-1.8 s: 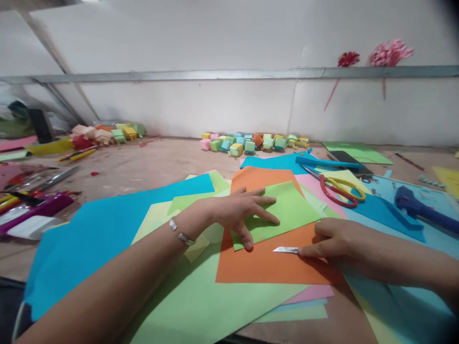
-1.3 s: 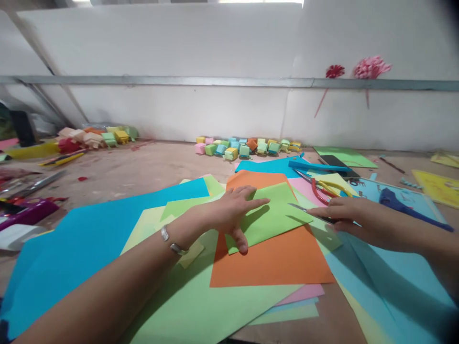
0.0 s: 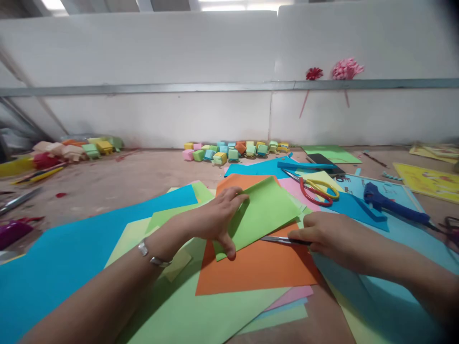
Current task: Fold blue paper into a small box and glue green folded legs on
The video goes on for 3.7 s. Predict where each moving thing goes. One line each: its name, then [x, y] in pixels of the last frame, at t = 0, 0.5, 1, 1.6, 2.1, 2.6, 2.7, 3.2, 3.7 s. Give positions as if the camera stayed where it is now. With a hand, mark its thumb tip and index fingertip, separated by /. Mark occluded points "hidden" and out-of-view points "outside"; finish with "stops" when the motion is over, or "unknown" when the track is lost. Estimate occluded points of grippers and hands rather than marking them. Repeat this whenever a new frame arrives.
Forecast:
light green paper sheet: [258, 214] [256, 218] [264, 214] [263, 203] [266, 210] stops
metal craft knife: [294, 242] hidden hidden [302, 224] [287, 232] [285, 233] [284, 233] [279, 235] hidden
left hand: [239, 263]/[251, 201] [237, 260]/[254, 201] [240, 263]/[246, 214] [246, 249]/[247, 201] [243, 243]/[254, 228] [238, 243]/[258, 238] [238, 242]/[259, 238] [239, 243]/[262, 225] [241, 246]/[260, 226]

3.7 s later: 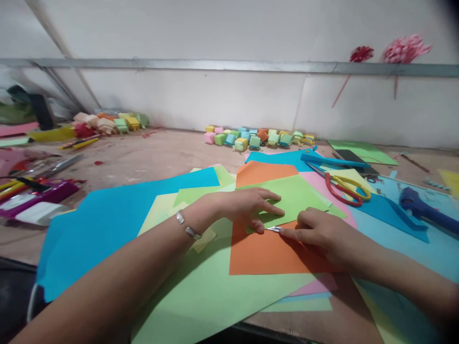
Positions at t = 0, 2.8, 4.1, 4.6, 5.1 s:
light green paper sheet: [290, 199] [286, 201] [292, 192] [281, 203] [281, 205]
metal craft knife: hidden [376, 183] hidden [283, 237] [281, 241]
left hand: [263, 232]/[282, 216] [252, 239]/[270, 190] [252, 243]/[268, 183] [253, 244]/[266, 193] [253, 240]/[265, 201]

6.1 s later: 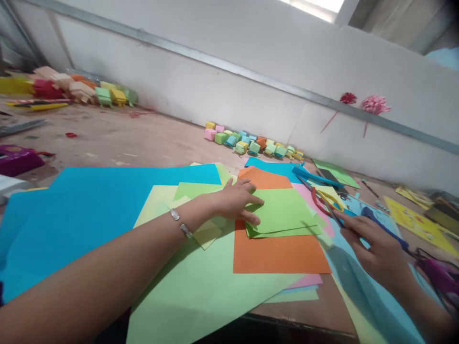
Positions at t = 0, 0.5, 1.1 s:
light green paper sheet: [281, 211] [278, 209] [289, 199]
metal craft knife: [340, 220] [352, 230] [380, 253]
left hand: [259, 226]/[262, 207] [252, 211]/[262, 190] [285, 196]/[277, 202]
right hand: [344, 231]/[331, 213] [299, 225]/[283, 219] [309, 208]/[300, 204]

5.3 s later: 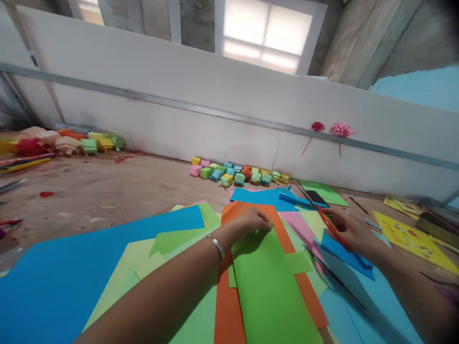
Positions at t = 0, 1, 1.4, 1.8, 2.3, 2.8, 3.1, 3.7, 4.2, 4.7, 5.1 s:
light green paper sheet: [271, 287] [281, 260] [279, 260] [279, 262] [280, 262] [294, 265] [293, 234] [316, 202] [270, 144] [259, 116] [261, 122]
red and yellow scissors: [326, 222] [306, 240] [305, 242] [306, 241] [307, 240] [326, 236] [334, 249] [339, 249] [342, 250] stops
light green paper strip: [294, 264] [294, 264] [294, 264] [294, 264] [294, 264] [294, 264] [294, 264] [294, 264] [294, 264] [263, 267] [266, 278]
left hand: [272, 229]/[269, 227] [289, 195]/[281, 199] [293, 197]/[281, 200] [296, 199]/[282, 202] [292, 202]/[278, 203] [285, 195]/[276, 196] [283, 187]/[272, 189] [310, 226]/[297, 224] [278, 186]/[269, 184] [274, 170]/[257, 167] [271, 173]/[260, 167]
right hand: [320, 227]/[317, 213] [303, 251]/[310, 218] [305, 254]/[308, 221] [306, 255]/[311, 225] [307, 256]/[310, 230] [338, 242]/[329, 227] [331, 236]/[319, 229] [339, 229]/[325, 231] [302, 249]/[294, 244] [256, 289]/[257, 287] [254, 295]/[256, 300]

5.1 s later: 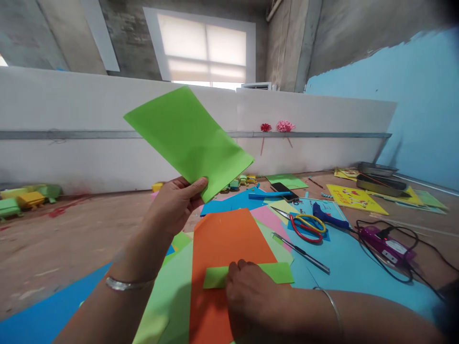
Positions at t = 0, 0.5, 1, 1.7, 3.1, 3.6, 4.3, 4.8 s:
light green paper sheet: [189, 140] [196, 144] [227, 179] [214, 238] [224, 260] [240, 236] [242, 268] [252, 267]
light green paper strip: [249, 275] [251, 211] [297, 210] stops
left hand: [211, 181]/[203, 178] [216, 182]/[210, 181] [237, 203]/[232, 204] [222, 256]/[222, 260] unknown
right hand: [233, 294]/[236, 297] [258, 227]/[256, 231] [259, 213]/[248, 208] [244, 275]/[229, 270] [264, 270]/[266, 283] [272, 236]/[273, 246] [267, 225]/[272, 241] [269, 229]/[271, 242]

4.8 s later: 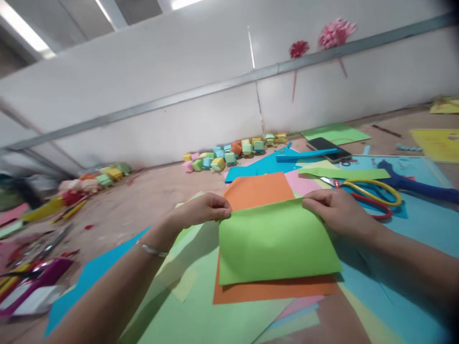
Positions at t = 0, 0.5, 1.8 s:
light green paper sheet: [276, 244] [249, 185] [231, 252]
left hand: [236, 215]/[227, 221] [211, 199]/[210, 194] [222, 286]/[221, 303]
right hand: [300, 202]/[302, 216] [306, 196]/[300, 187] [292, 259]/[290, 274]

